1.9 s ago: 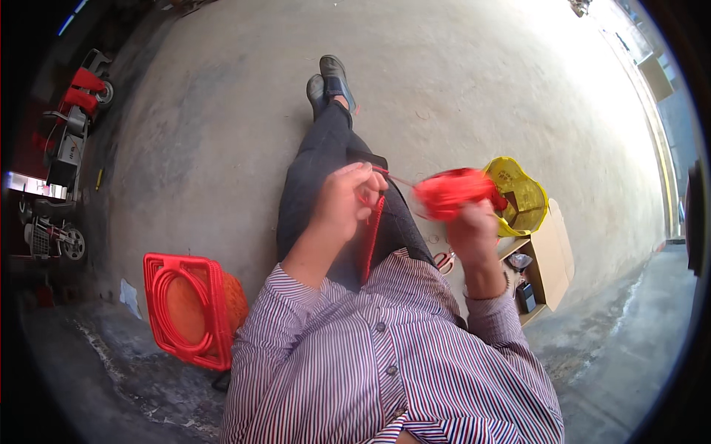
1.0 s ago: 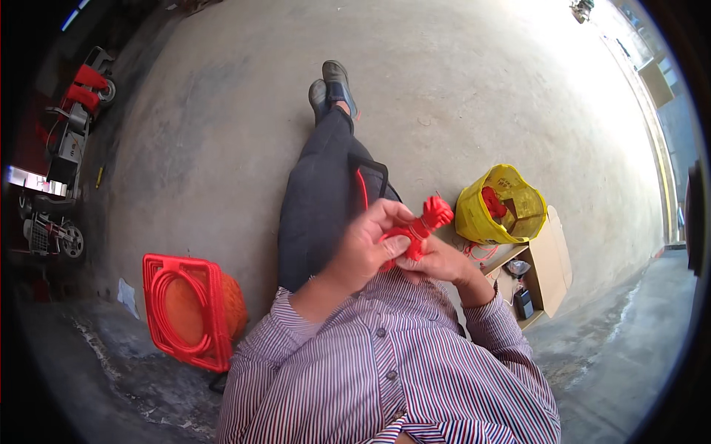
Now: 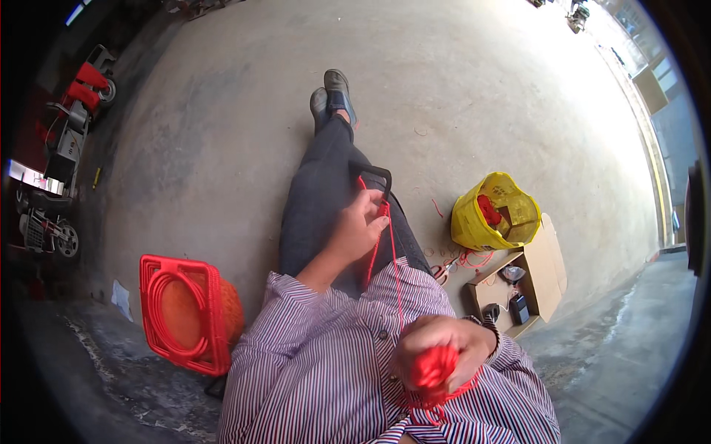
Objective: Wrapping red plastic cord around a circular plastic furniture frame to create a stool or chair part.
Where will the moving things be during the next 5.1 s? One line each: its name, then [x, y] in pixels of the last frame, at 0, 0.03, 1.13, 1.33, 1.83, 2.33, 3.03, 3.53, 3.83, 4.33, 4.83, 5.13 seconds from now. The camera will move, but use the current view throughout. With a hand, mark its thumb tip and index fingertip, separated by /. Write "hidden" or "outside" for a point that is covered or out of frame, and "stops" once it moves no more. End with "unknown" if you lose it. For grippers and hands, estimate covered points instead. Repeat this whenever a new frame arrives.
bundle of red plastic cord: [435, 373] [430, 379] [458, 204] [504, 262] [420, 244] [371, 185] [425, 318] [395, 195] [366, 188] [476, 222] [539, 235] [424, 222]
black frame partly wrapped in red cord: [379, 229] [379, 230] [377, 227] [376, 228] [383, 207] [375, 229] [376, 229] [370, 227] [369, 225] [376, 229] stops
left hand: [385, 217]/[380, 201] [385, 217]/[380, 200] [378, 171]/[381, 186] [381, 186]/[383, 194] [419, 242]/[415, 221] [365, 187]/[372, 173] [386, 214]/[382, 197] [369, 172]/[366, 179] [359, 163]/[361, 176] [378, 174]/[376, 188] [374, 196]/[378, 191] [376, 196]/[381, 198]
right hand: [458, 383]/[439, 365] [455, 391]/[439, 369] [472, 198]/[450, 183] [517, 248]/[495, 260] [432, 230]/[406, 240] [385, 198]/[386, 183] [439, 325]/[439, 295] [399, 203]/[401, 195] [386, 199]/[386, 178] [493, 208]/[465, 191] [554, 219]/[545, 210] [427, 209]/[415, 199]

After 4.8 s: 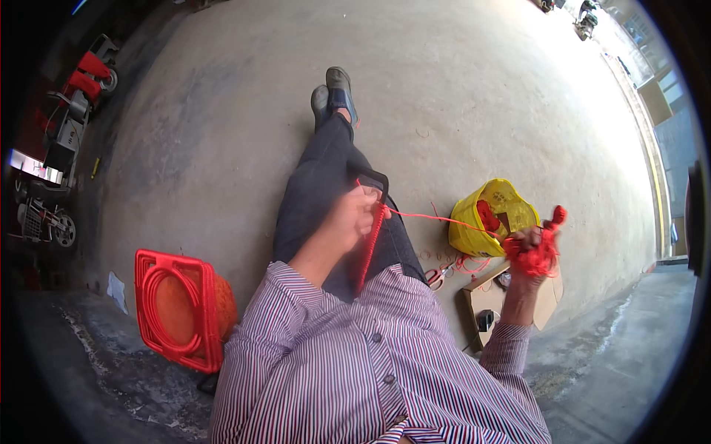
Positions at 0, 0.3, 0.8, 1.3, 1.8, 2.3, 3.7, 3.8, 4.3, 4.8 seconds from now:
bundle of red plastic cord: [538, 246] [422, 228] [404, 236] [392, 231] [429, 228] [400, 238] [419, 283] [414, 364] outside [435, 228]
left hand: [372, 199]/[376, 194] [374, 199]/[379, 201] [380, 207]/[381, 211] [366, 233]/[367, 218] [366, 211]/[370, 194] [379, 205]/[380, 204] [382, 218]/[378, 203] [383, 218]/[380, 200] [390, 216]/[388, 197] [350, 163]/[364, 173]
right hand: [553, 231]/[545, 221] [426, 215]/[414, 204] [396, 224]/[391, 222] [382, 215]/[382, 216] [429, 209]/[418, 201] [397, 223]/[389, 222] [449, 291]/[441, 273] [451, 356]/[432, 341] [588, 432]/[543, 423] [413, 240]/[420, 220]

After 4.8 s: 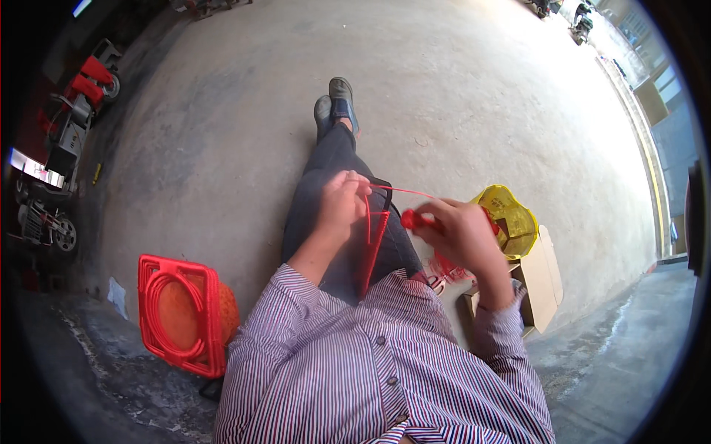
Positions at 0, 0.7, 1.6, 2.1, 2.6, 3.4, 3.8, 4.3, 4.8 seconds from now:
bundle of red plastic cord: [435, 231] [513, 234] [393, 226] [389, 195] [452, 385] [391, 217] [388, 207] [514, 267] [469, 251]
black frame partly wrapped in red cord: [378, 236] [377, 237] [374, 255] [374, 255] [380, 237] stops
left hand: [353, 171]/[366, 181] [372, 182]/[376, 192] [380, 224]/[393, 202] [376, 199]/[374, 184] [389, 222]/[385, 206] [367, 182]/[365, 189] [386, 176]/[387, 186] [380, 186]/[385, 197] [422, 232]/[414, 211]
right hand: [415, 243]/[421, 224] [529, 215]/[507, 220] [427, 230]/[407, 220] [403, 205]/[406, 194] [483, 377]/[453, 365] [389, 209]/[387, 198] [389, 214]/[390, 193] [536, 225]/[516, 227] [486, 235]/[477, 227]

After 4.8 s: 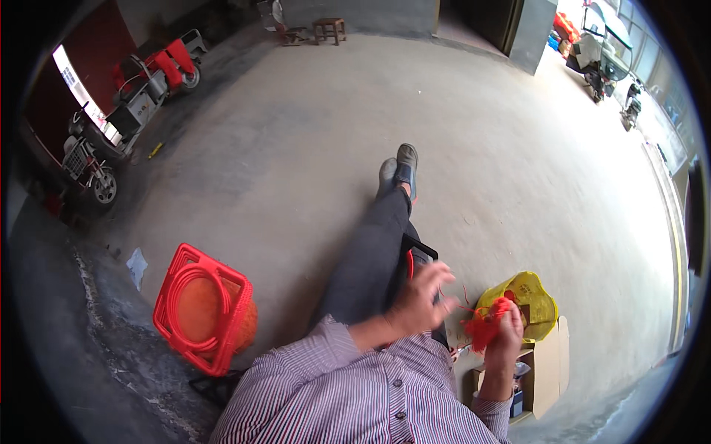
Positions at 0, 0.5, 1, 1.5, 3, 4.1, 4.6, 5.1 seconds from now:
bundle of red plastic cord: [489, 322] [432, 251] [416, 226] [436, 262] [420, 262] [446, 304] [421, 263] [446, 311]
black frame partly wrapped in red cord: [420, 264] [420, 264] [420, 264] [420, 264] [420, 264] [420, 264] [409, 298] [417, 278]
left hand: [453, 298]/[450, 278] [427, 246]/[440, 233] [406, 216]/[413, 204] [423, 263]/[422, 254] [419, 244]/[418, 251] [445, 299]/[450, 278] [409, 260]/[417, 249] [427, 281]/[426, 269]
right hand: [507, 310]/[501, 302] [503, 274]/[484, 261] [486, 261]/[473, 247] [443, 269]/[453, 259] [425, 274]/[434, 254] [457, 293]/[432, 293] [424, 272]/[428, 261] [476, 316]/[466, 300]

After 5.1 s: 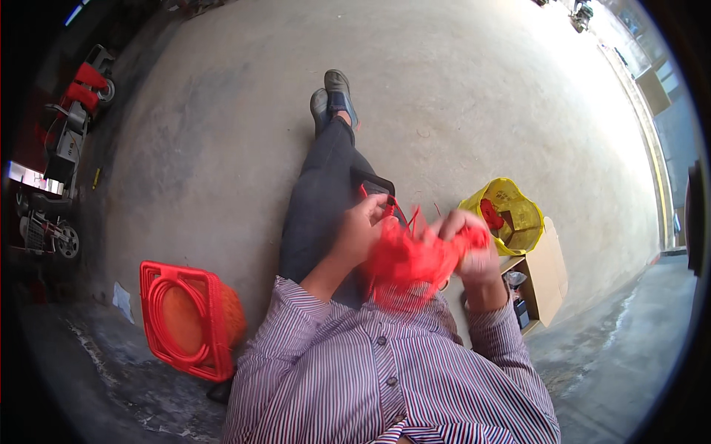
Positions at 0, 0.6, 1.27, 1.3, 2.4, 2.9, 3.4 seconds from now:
bundle of red plastic cord: [420, 258] [443, 229] [409, 184] [420, 183] [397, 204] [407, 191] [422, 364]
black frame partly wrapped in red cord: [380, 216] [377, 239] [381, 240] [380, 241] [378, 251] [378, 251] [382, 240]
left hand: [392, 218]/[388, 203] [378, 180]/[376, 176] [382, 173]/[380, 184] [381, 175]/[379, 187] [396, 206]/[402, 188] [387, 200]/[386, 184] [393, 214]/[389, 203]
right hand: [458, 259]/[441, 238] [445, 238]/[442, 213] [410, 194]/[409, 173] [426, 187]/[424, 169] [439, 212]/[417, 208] [412, 197]/[416, 186] [435, 374]/[419, 348]

